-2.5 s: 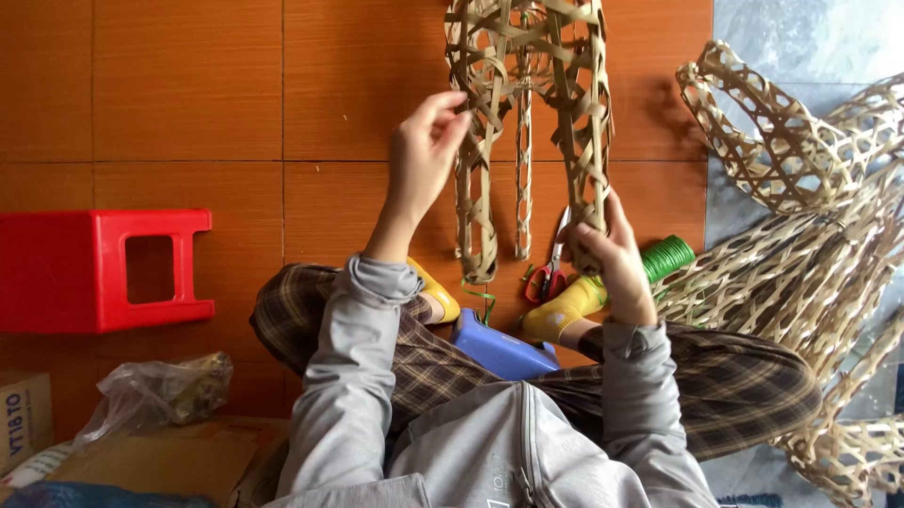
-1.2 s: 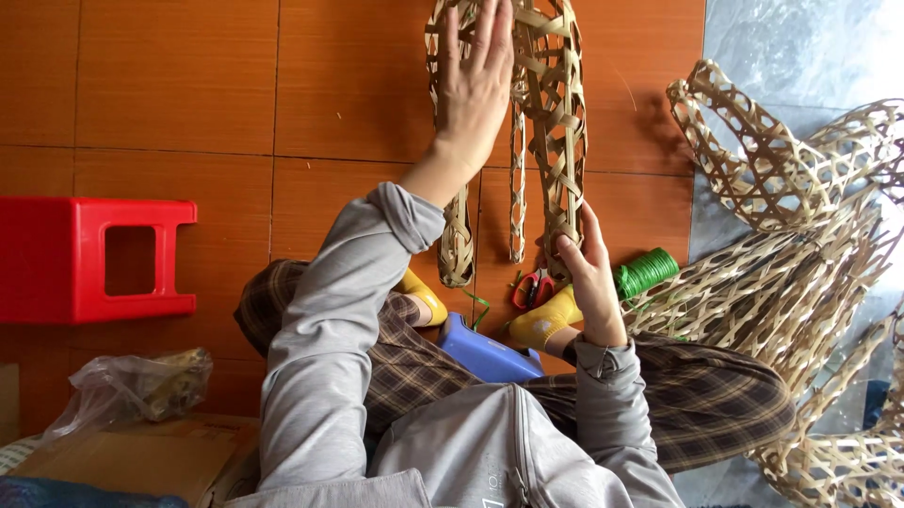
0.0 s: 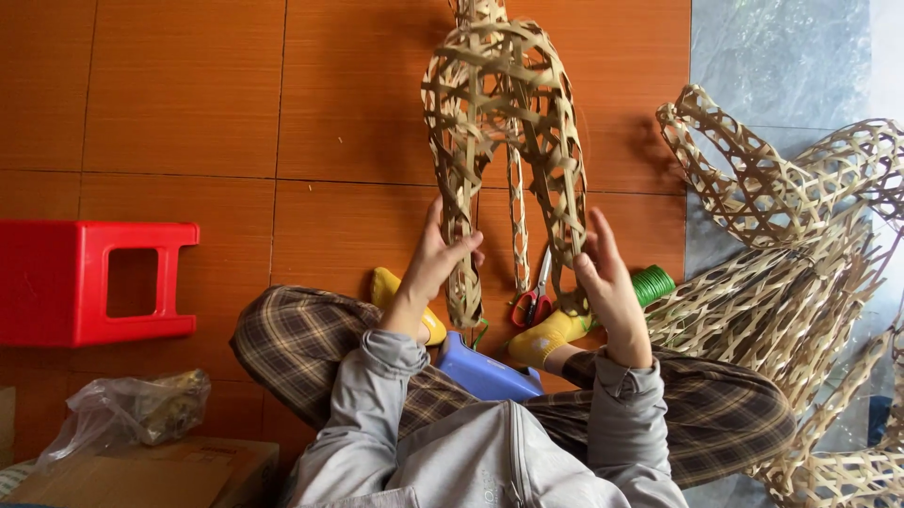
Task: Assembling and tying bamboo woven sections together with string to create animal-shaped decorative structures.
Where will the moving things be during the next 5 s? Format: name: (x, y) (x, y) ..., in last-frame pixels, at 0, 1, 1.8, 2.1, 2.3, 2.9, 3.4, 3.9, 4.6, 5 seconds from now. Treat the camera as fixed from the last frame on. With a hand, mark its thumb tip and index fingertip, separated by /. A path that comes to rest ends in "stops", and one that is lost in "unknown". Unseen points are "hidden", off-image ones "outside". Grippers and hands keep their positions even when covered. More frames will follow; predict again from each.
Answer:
woven bamboo animal frame: (501, 120) (485, 163) (474, 159) (493, 153) (501, 156) (480, 162) (502, 144) (501, 132) (516, 123) (538, 126)
left hand: (479, 236)/(458, 186) (459, 233)/(426, 171) (423, 222)/(393, 195) (400, 94)/(412, 94) (441, 94)/(454, 112) (446, 87)/(440, 87) (447, 62)/(445, 62) (442, 203)/(421, 168) (486, 182)/(452, 120) (470, 243)/(458, 181)
right hand: (578, 254)/(595, 210) (513, 234)/(531, 201) (519, 202)/(521, 178) (528, 173)/(527, 151) (536, 143)/(532, 120) (621, 201)/(604, 183) (538, 145)/(523, 133) (553, 195)/(543, 196) (549, 195)/(564, 165) (527, 263)/(565, 225)

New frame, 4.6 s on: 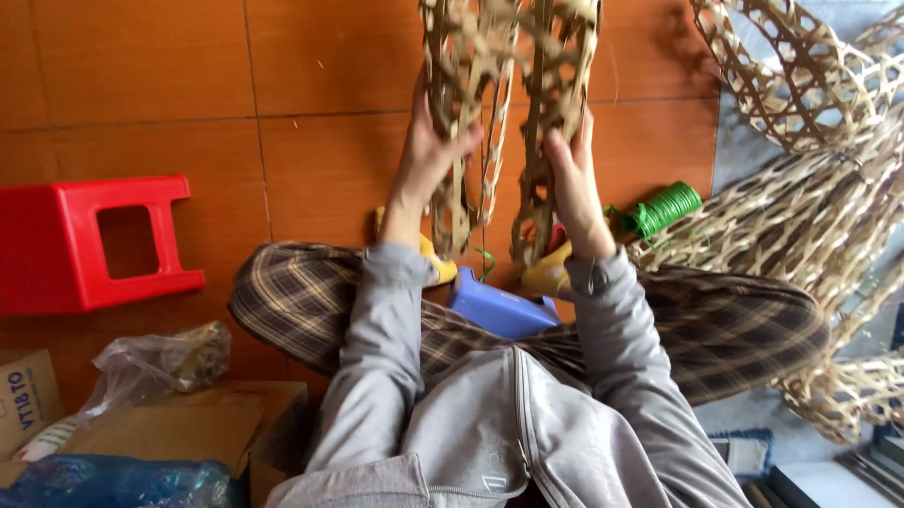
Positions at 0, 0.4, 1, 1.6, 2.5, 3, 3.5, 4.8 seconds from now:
woven bamboo animal frame: (508, 49) (534, 52) (528, 25) (504, 10) (499, 45) (497, 72) (495, 99) (508, 74)
piece of green string: (486, 262) (486, 262) (486, 262) (486, 262) (486, 262) (486, 262) hidden (590, 107)
left hand: (478, 126)/(433, 52) (465, 196)/(448, 125) (470, 208)/(448, 140) (472, 131)/(438, 80) outside unknown
right hand: (550, 135)/(566, 96) (529, 212)/(570, 166) (527, 210)/(553, 171) (530, 208)/(562, 163) (479, 228)/(521, 176) (490, 230)/(501, 184) (462, 245)/(457, 239) (621, 104)/(626, 98)

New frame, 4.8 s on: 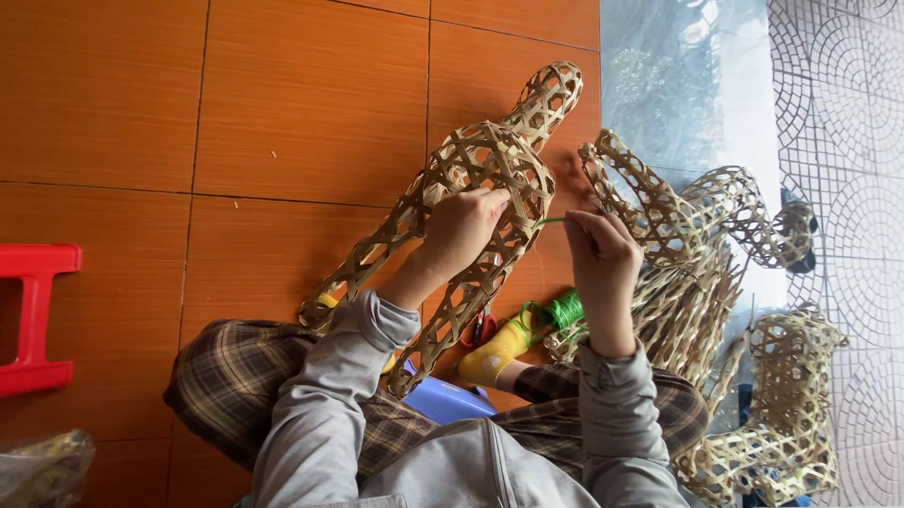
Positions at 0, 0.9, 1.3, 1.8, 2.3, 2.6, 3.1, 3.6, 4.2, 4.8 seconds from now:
woven bamboo animal frame: (480, 190) (503, 188) (520, 193) (527, 198) (521, 193) stops
piece of green string: (551, 220) (534, 224) (534, 226) (534, 231) (551, 247) (538, 247) (521, 275) (507, 281) (519, 266) (615, 253)
left hand: (505, 202)/(506, 196) (497, 215)/(487, 219) (503, 218)/(501, 222) (521, 231)/(512, 229) (526, 234)/(514, 232) (520, 224)/(509, 224) (487, 219)/(490, 222) (524, 229)/(511, 247) (497, 212)/(490, 215) (516, 227)/(518, 218)
right hand: (570, 220)/(573, 216) (533, 216)/(530, 216) (535, 245)/(536, 217) (529, 253)/(528, 235) (537, 251)/(541, 239) (536, 236)/(532, 210) (549, 235)/(539, 210) (548, 225)/(547, 224) (513, 235)/(519, 228) (530, 241)/(528, 199)

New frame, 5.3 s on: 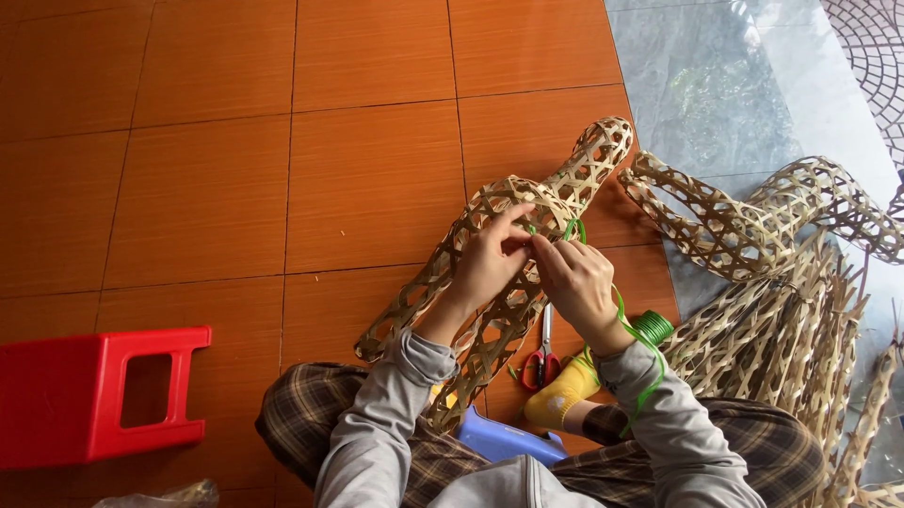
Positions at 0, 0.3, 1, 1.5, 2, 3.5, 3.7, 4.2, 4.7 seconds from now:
woven bamboo animal frame: (501, 212) (501, 212) (511, 209) (533, 224) (533, 224) (533, 224) (533, 224) (519, 181) (518, 187)
piece of green string: (579, 237) (685, 345) (529, 256) (512, 282) (490, 253) (668, 424) (662, 355) stops
red-handled scissors: (544, 354) (544, 354) (544, 354) (544, 354) (559, 319) (557, 313) (585, 297) (550, 340) (550, 340)
left hand: (528, 245)/(532, 211) (521, 237)/(520, 215) (530, 251)/(523, 256) (508, 231)/(515, 232) (478, 243)/(484, 252) (583, 395)/(596, 390) (532, 302)/(537, 240) (488, 244)/(445, 202) (503, 252)/(450, 212)
right hand: (535, 253)/(536, 235) (534, 250)/(531, 243) (550, 208)/(555, 181) (537, 335)/(532, 326) (540, 345)/(562, 319) (535, 312)/(563, 307) (567, 297)/(564, 296) (564, 312)/(557, 304) (568, 322)/(582, 286)

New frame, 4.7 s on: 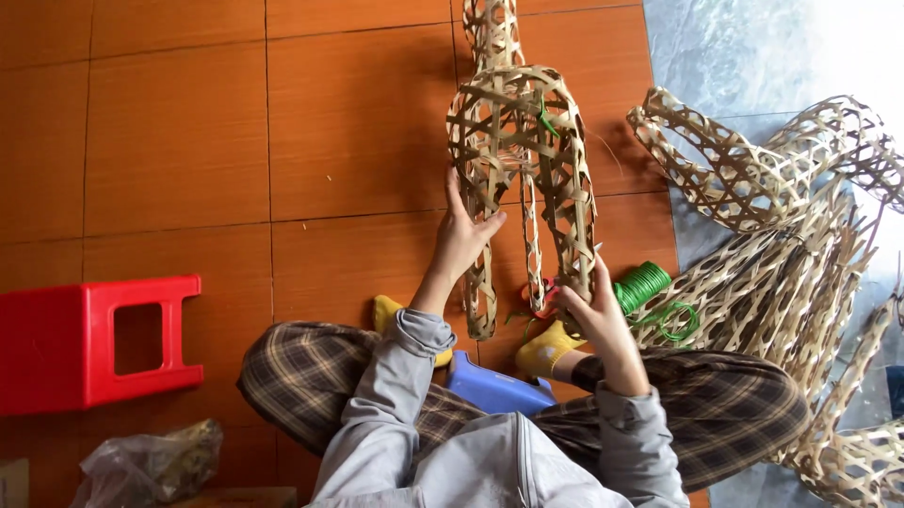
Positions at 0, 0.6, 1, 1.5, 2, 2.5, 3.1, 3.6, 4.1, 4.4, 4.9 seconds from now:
woven bamboo animal frame: (518, 141) (528, 146) (511, 146) (517, 164) (509, 97) (550, 147) (589, 168) (557, 149) (544, 144) (539, 146) (547, 148)
red-handled scissors: (541, 295) (541, 295) (541, 295) (541, 295) (541, 295) (541, 295) (541, 295) (561, 274) stops
left hand: (500, 214)/(443, 169) (505, 223)/(455, 170) (490, 229)/(467, 181) (482, 234)/(475, 206) (431, 219)/(415, 210) (442, 238)/(428, 228) (458, 240)/(446, 227) (442, 216)/(440, 176) (425, 196)/(426, 181) (425, 199)/(430, 190) (454, 225)/(462, 212)
right hand: (566, 289)/(583, 251) (553, 282)/(573, 249) (566, 296)/(603, 258) (494, 311)/(498, 275) (598, 311)/(585, 269) (547, 250)/(557, 242) (563, 251)/(574, 237) (553, 272)/(559, 276) (566, 260)/(571, 269) (561, 259)/(562, 263) (463, 229)/(506, 184)

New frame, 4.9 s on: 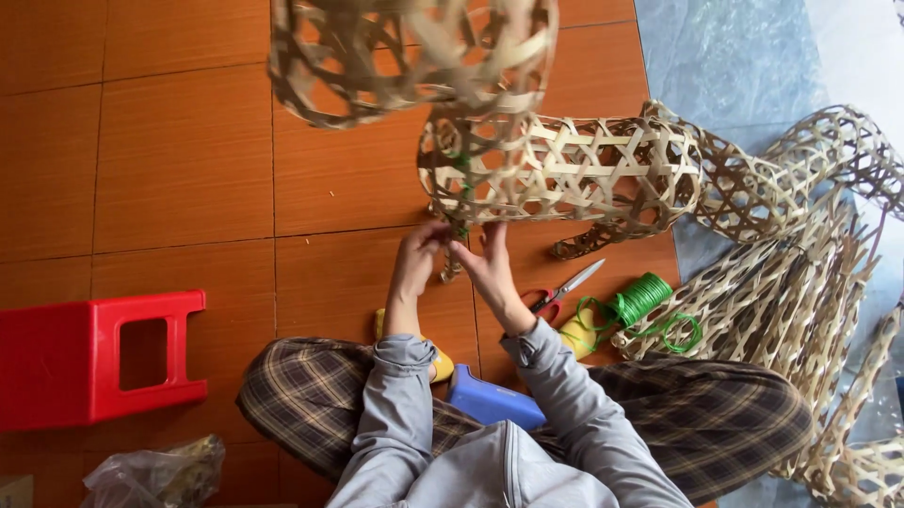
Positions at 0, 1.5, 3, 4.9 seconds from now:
woven bamboo animal frame: (537, 162) (563, 131) (561, 124) (612, 199)
left hand: (445, 239)/(453, 226) (478, 160)/(473, 108) (463, 154)/(475, 103) (498, 212)/(498, 198)
right hand: (453, 243)/(496, 198) (596, 174)/(598, 138) (585, 165)/(589, 139) unknown

